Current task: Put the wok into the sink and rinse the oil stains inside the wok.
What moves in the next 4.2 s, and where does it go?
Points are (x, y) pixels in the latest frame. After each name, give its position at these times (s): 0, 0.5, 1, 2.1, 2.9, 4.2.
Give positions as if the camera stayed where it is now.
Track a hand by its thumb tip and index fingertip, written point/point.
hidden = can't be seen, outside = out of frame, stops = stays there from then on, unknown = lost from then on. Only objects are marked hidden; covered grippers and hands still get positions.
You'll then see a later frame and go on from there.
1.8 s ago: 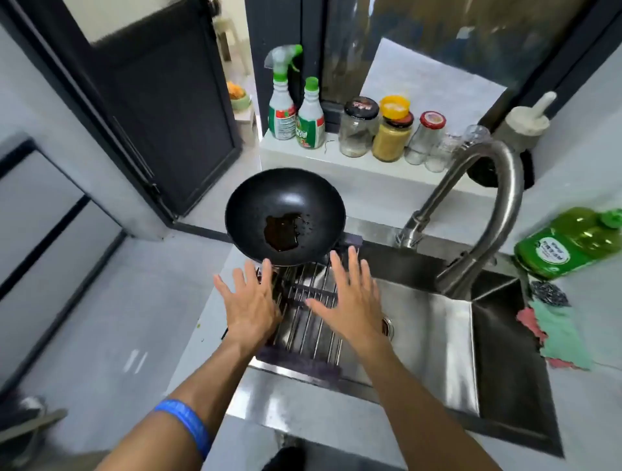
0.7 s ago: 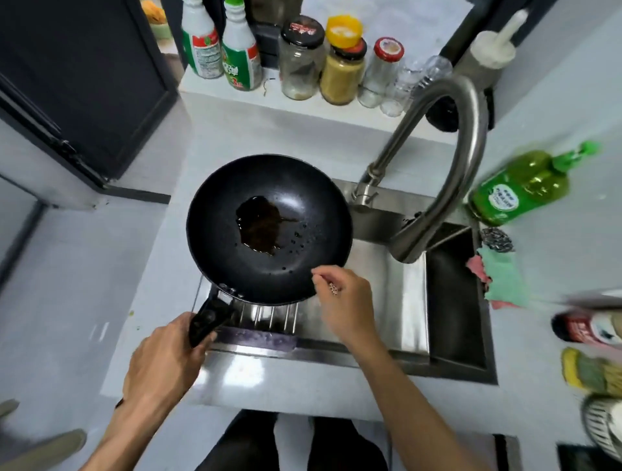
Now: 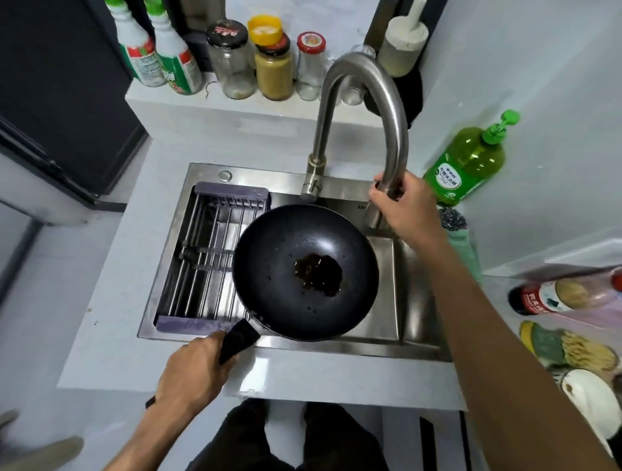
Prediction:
black wok: (305, 273) (332, 262) (336, 261) (335, 260) (327, 261) (327, 261)
steel gooseneck faucet with pull-out spray head: (391, 117) (414, 118) (418, 116) (420, 120) (422, 110) (412, 116)
left hand: (236, 352)/(230, 342) (281, 311)/(275, 307) (294, 299)/(282, 290) (255, 304)/(252, 304) (255, 321)/(254, 317) (256, 320)/(257, 321)
right hand: (368, 192)/(375, 187) (390, 186)/(390, 178) (396, 182)/(400, 179) (389, 192)/(396, 206) (381, 213)/(392, 227) (351, 195)/(350, 198)

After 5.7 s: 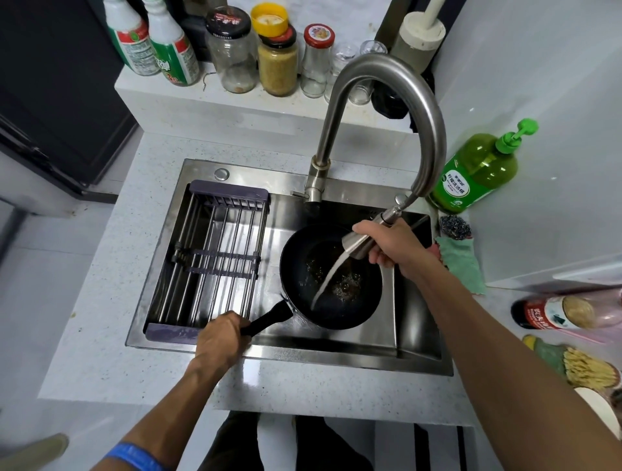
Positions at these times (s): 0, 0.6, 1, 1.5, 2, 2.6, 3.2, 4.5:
steel gooseneck faucet with pull-out spray head: (429, 121) (431, 122) (431, 122) (420, 121) (417, 123) (418, 123) (410, 119) (409, 120)
right hand: (354, 226)/(359, 245) (379, 218)/(381, 228) (379, 234)/(389, 247) (350, 208)/(351, 208) (379, 217)/(386, 224) (366, 248)/(379, 262) (353, 227)/(356, 237) (366, 246)/(377, 256)

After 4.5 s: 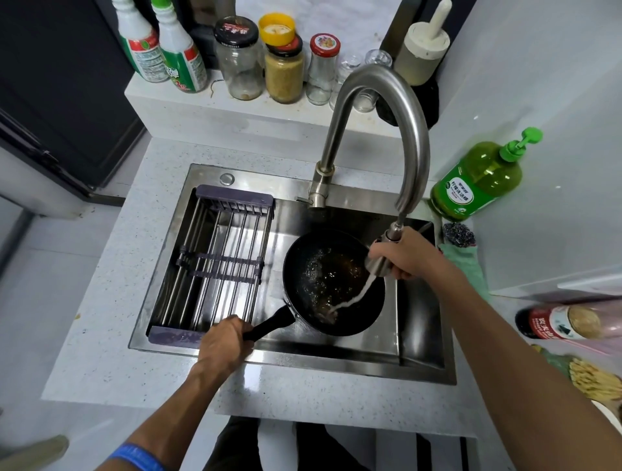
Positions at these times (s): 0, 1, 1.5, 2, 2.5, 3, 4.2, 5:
black wok: (333, 283) (336, 283) (338, 283) (336, 280) (334, 280) (366, 295) (350, 293) (340, 291)
steel gooseneck faucet with pull-out spray head: (413, 128) (404, 132) (390, 132) (397, 135) (397, 135) (397, 135) (394, 138) (399, 130)
left hand: (253, 339)/(254, 338) (253, 335)/(253, 331) (256, 338)/(255, 332) (277, 337)/(276, 314) (289, 323)/(279, 308) (326, 346)/(299, 346) (281, 340)/(274, 329) (281, 348)/(272, 334)
right hand: (369, 252)/(380, 263) (371, 224)/(374, 234) (362, 206)/(373, 224) (379, 284)/(383, 267) (368, 318)/(368, 308) (410, 278)/(423, 287) (365, 221)/(383, 238) (343, 235)/(347, 227)

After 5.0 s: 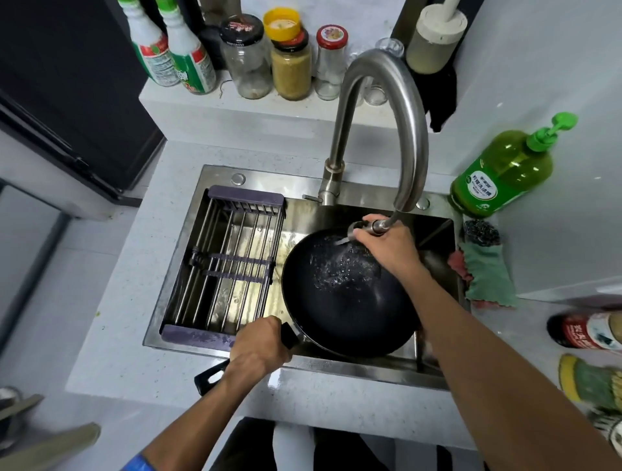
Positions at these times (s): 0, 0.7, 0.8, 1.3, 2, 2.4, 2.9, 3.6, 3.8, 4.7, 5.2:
black wok: (350, 292) (346, 288) (348, 289) (352, 293) (361, 298) (352, 287) (346, 283) (343, 280) (342, 286) (333, 283) (355, 297)
steel gooseneck faucet with pull-out spray head: (411, 121) (434, 126) (429, 127) (427, 124) (424, 141) (424, 141) (424, 141) (424, 141) (424, 141) (424, 141) (342, 139)
left hand: (288, 350)/(279, 335) (284, 341)/(275, 325) (286, 343)/(276, 327) (295, 346)/(282, 333) (295, 352)/(288, 332) (290, 345)/(278, 329) (288, 340)/(275, 326) (283, 333)/(271, 323) (286, 337)/(274, 325) (284, 333)/(268, 323) (304, 352)/(286, 351)
right hand: (351, 234)/(356, 225) (372, 282)/(384, 291) (355, 275)/(364, 282) (386, 208)/(402, 228) (337, 290)/(346, 266) (327, 328)/(314, 303) (333, 334)/(318, 318) (322, 320)/(314, 323) (343, 292)/(336, 298) (328, 262)/(315, 251) (358, 269)/(339, 210)

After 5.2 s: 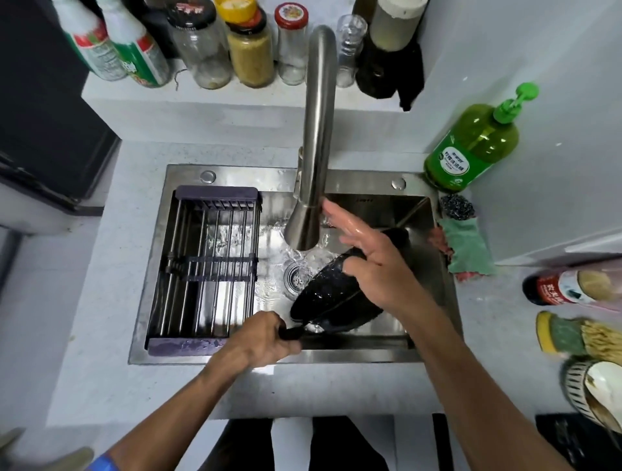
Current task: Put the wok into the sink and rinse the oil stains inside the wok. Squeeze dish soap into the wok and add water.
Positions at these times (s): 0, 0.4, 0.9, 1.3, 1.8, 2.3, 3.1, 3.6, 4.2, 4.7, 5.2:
black wok: (345, 286) (361, 268) (394, 240) (456, 206) (458, 163) (447, 166) (444, 191) (379, 260) (341, 264) (336, 272) (340, 271)
steel gooseneck faucet with pull-out spray head: (319, 126) (302, 113) (302, 113) (302, 113) (302, 113) (302, 113) (302, 113) (304, 115) (433, 89) (438, 112) (438, 112)
steel faucet lever: (295, 185) (295, 185) (295, 185) (295, 185) (295, 185) (295, 185) (295, 185) (295, 185) (295, 185) (295, 185) (308, 184)
left hand: (300, 348)/(283, 349) (322, 341)/(303, 350) (334, 317)/(320, 300) (379, 261)/(368, 238) (388, 220)/(372, 192) (385, 225)/(368, 197) (380, 257)/(359, 234) (317, 329)/(301, 309) (284, 318)/(288, 307) (296, 325)/(289, 312) (315, 192)/(306, 166)
right hand: (348, 260)/(322, 202) (401, 231)/(393, 214) (474, 230)/(486, 217) (536, 104)/(543, 92) (516, 91)/(503, 99) (513, 93)/(500, 98) (525, 89)/(524, 88) (268, 211)/(274, 166) (414, 152)/(414, 135) (443, 208)/(444, 194) (458, 202)/(460, 197)

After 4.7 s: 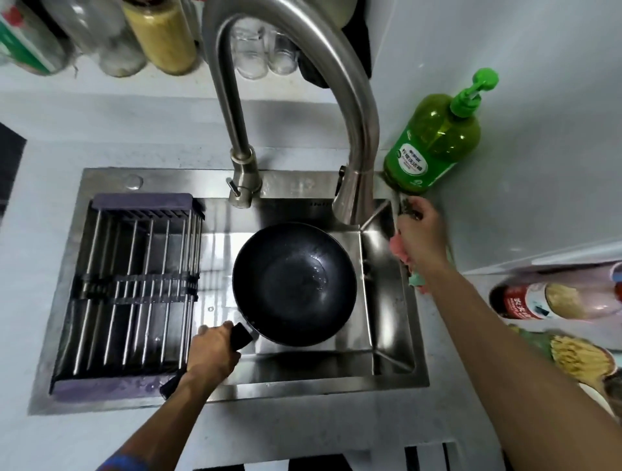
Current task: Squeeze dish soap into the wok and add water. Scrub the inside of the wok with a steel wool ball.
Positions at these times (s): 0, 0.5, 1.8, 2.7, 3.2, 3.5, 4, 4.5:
steel wool ball: (411, 208) (419, 201) (332, 294) (308, 298) (294, 262) (299, 271) (300, 297) (286, 267)
left hand: (239, 352)/(233, 336) (247, 202)/(236, 172) (229, 199)/(238, 191) (224, 218)/(217, 208) (252, 336)/(237, 324) (252, 337)/(237, 325) (245, 336)/(238, 323) (246, 336)/(238, 325)
right hand: (400, 216)/(402, 199) (420, 206)/(423, 200) (339, 294)/(341, 292) (314, 299)/(316, 291) (285, 284)/(296, 268) (278, 281)/(289, 264) (271, 312)/(278, 294) (271, 278)/(275, 267)

